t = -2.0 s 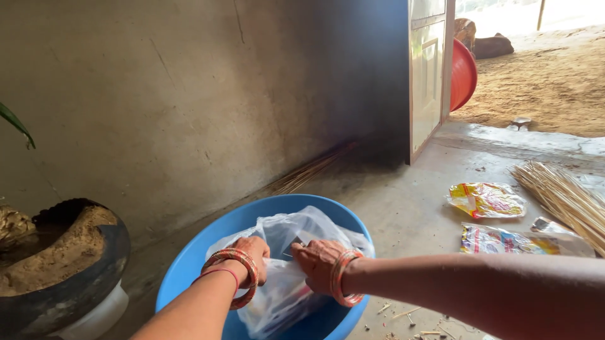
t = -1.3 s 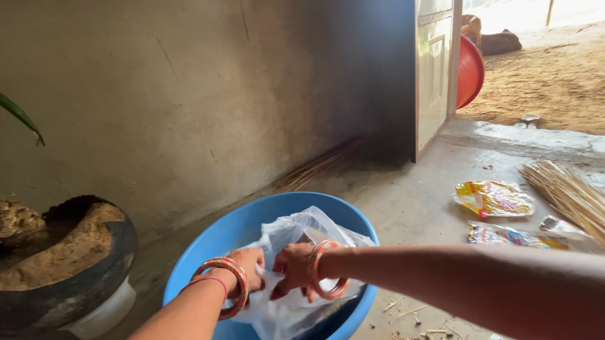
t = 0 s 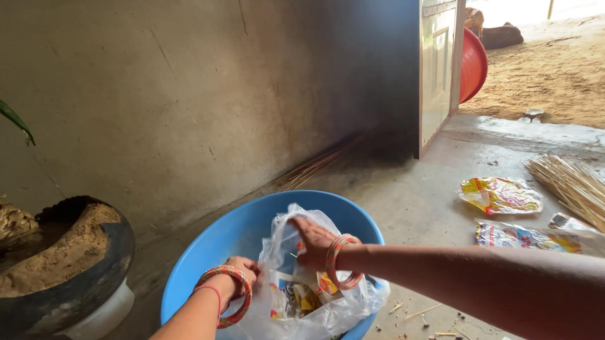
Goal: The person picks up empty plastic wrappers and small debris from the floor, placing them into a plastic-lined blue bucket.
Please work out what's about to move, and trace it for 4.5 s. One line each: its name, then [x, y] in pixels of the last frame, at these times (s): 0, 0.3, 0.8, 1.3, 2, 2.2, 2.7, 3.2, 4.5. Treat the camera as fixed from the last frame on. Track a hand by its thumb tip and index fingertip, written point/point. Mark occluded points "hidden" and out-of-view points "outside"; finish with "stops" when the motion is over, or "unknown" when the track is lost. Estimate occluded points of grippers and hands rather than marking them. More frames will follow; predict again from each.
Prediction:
translucent white plastic bag: [307, 283] [300, 282] [300, 282] [308, 283] [303, 279] [302, 281] [305, 279] [298, 276] [302, 271]
left hand: [246, 282]/[259, 277] [245, 286]/[245, 279] [253, 272]/[246, 269] [262, 277]/[265, 274] [258, 254]/[252, 265] [254, 257]/[252, 271] [266, 251]/[253, 236] [243, 259]/[248, 237] [331, 329]/[326, 316]
right hand: [299, 259]/[288, 222] [301, 246]/[296, 232] [295, 236]/[298, 234] [294, 228]/[303, 236] [309, 249]/[312, 225] [313, 233]/[315, 228] [303, 223]/[306, 220] [302, 224]/[307, 213] [305, 274]/[283, 226]

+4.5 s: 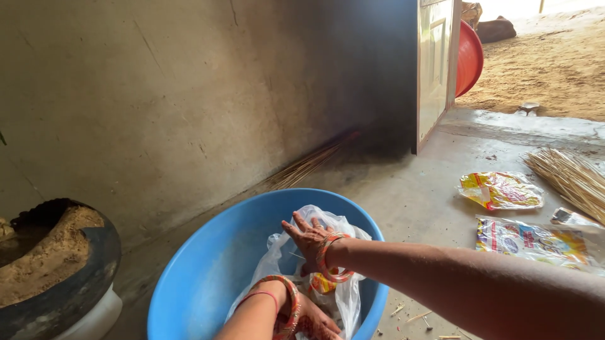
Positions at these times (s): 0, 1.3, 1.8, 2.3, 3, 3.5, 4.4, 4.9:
translucent white plastic bag: [302, 274] [293, 266] [289, 311] stops
yellow wrapper: hidden hidden hidden hidden outside outside [490, 299] [383, 237]
left hand: [333, 331]/[326, 317] [280, 300]/[271, 260] [329, 247]/[328, 249] [448, 281]/[444, 278] outside outside [474, 295]/[476, 292] [369, 233]/[371, 230]
right hand: [304, 274]/[280, 224] [336, 312]/[338, 303] [330, 243]/[334, 250] [451, 276]/[452, 276] outside outside [481, 277]/[465, 276] [376, 228]/[380, 215]

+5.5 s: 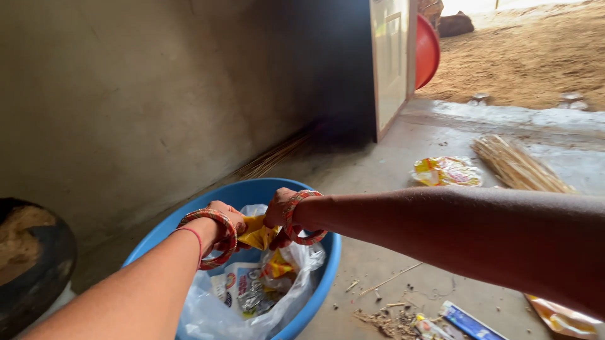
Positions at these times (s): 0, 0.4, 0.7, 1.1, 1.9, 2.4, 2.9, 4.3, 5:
yellow wrapper: [256, 232] [251, 240] [248, 252] [243, 275] stops
left hand: [245, 225]/[250, 221] [233, 237]/[237, 236] [235, 243]/[238, 242] [238, 247]/[241, 248] [244, 233]/[246, 239] [299, 214]/[302, 225] [398, 254]/[402, 260] outside [477, 334]/outside
right hand: [264, 225]/[272, 227] [261, 226]/[263, 220] [257, 238]/[259, 226] [259, 257]/[256, 250] [244, 246]/[257, 250] [301, 229]/[303, 234] [396, 257]/[389, 254] outside outside/[494, 339]

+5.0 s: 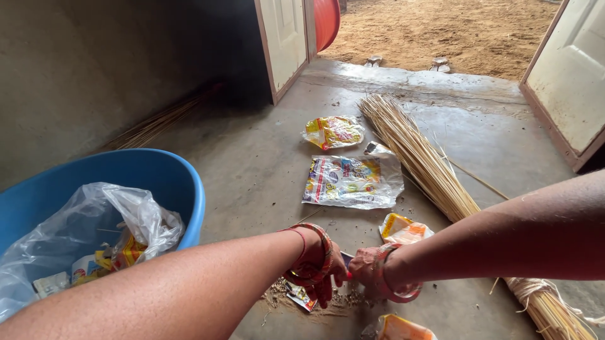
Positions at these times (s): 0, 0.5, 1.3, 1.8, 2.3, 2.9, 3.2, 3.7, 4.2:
orange and white wrapper: [402, 330] [405, 336] [347, 290] [232, 214] [94, 211] [68, 222] [80, 229] [93, 279] [93, 279]
blue toothpaste tube with red cap: [346, 266] [313, 268] stops
left hand: [347, 279]/[340, 286] [336, 283]/[327, 294] [297, 248]/[302, 259] [218, 212]/[232, 205] [88, 209]/[103, 201] [54, 245]/[65, 238] [63, 246]/[73, 241] [72, 250]/[80, 246] [67, 248]/[73, 246]
right hand: [370, 298]/[363, 280] [386, 339]/[399, 295] [329, 281]/[320, 264] [242, 188]/[251, 182] [105, 199]/[123, 200] [80, 205]/[91, 192] [95, 212]/[98, 205] [116, 259]/[131, 230] [123, 263]/[124, 232]

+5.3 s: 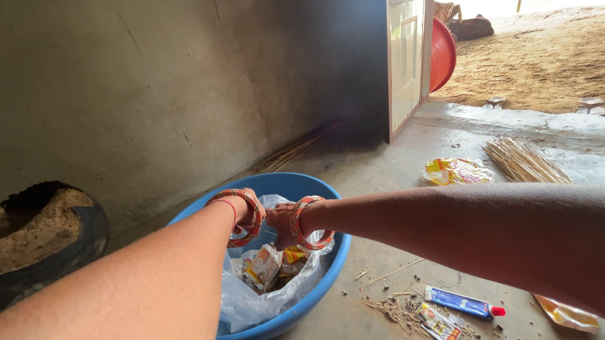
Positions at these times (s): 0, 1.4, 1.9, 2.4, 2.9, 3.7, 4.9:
orange and white wrapper: [262, 267] [270, 275] [275, 281] [272, 285] [270, 290] hidden hidden
left hand: [256, 220]/[251, 226] [253, 270]/[249, 275] [254, 276]/[250, 281] [239, 274]/[235, 279] [243, 273]/[239, 278] [256, 280]/[253, 285] [239, 269]/[237, 274]
right hand: [279, 250]/[271, 224] [285, 278]/[270, 265] [277, 269]/[272, 263] [262, 301]/[245, 286] [261, 293]/[253, 273] [282, 291]/[280, 283] [259, 301]/[252, 295]

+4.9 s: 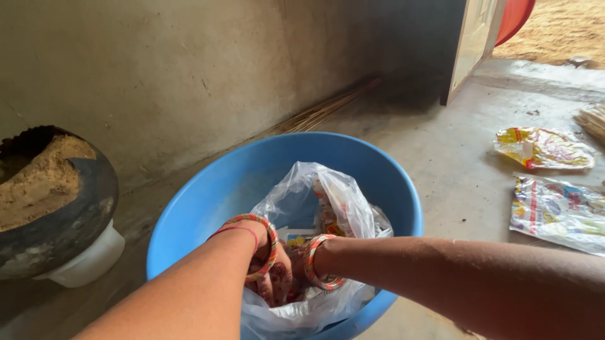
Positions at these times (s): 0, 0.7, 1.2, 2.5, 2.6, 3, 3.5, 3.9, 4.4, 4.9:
blue toothpaste tube with red cap: hidden [569, 326] [569, 326] [528, 330] [526, 327] [534, 332] [541, 326] [536, 337] [505, 301] [438, 218]
left hand: [267, 260]/[264, 265] [306, 218]/[306, 226] [408, 207]/[404, 214] [512, 307]/[499, 311] [508, 305]/[498, 309] [508, 303]/[500, 303] [488, 290]/[480, 287] [501, 295]/[490, 293] [470, 277]/[461, 279] [400, 202]/[403, 204]
right hand: [287, 296]/[279, 285] [305, 210]/[306, 213] [405, 198]/[418, 206] [526, 338]/[484, 309] [524, 336]/[482, 307] [529, 330]/[515, 317] [525, 311]/[534, 300] [508, 337]/[476, 297] [487, 296]/[473, 282] [415, 210]/[411, 203]

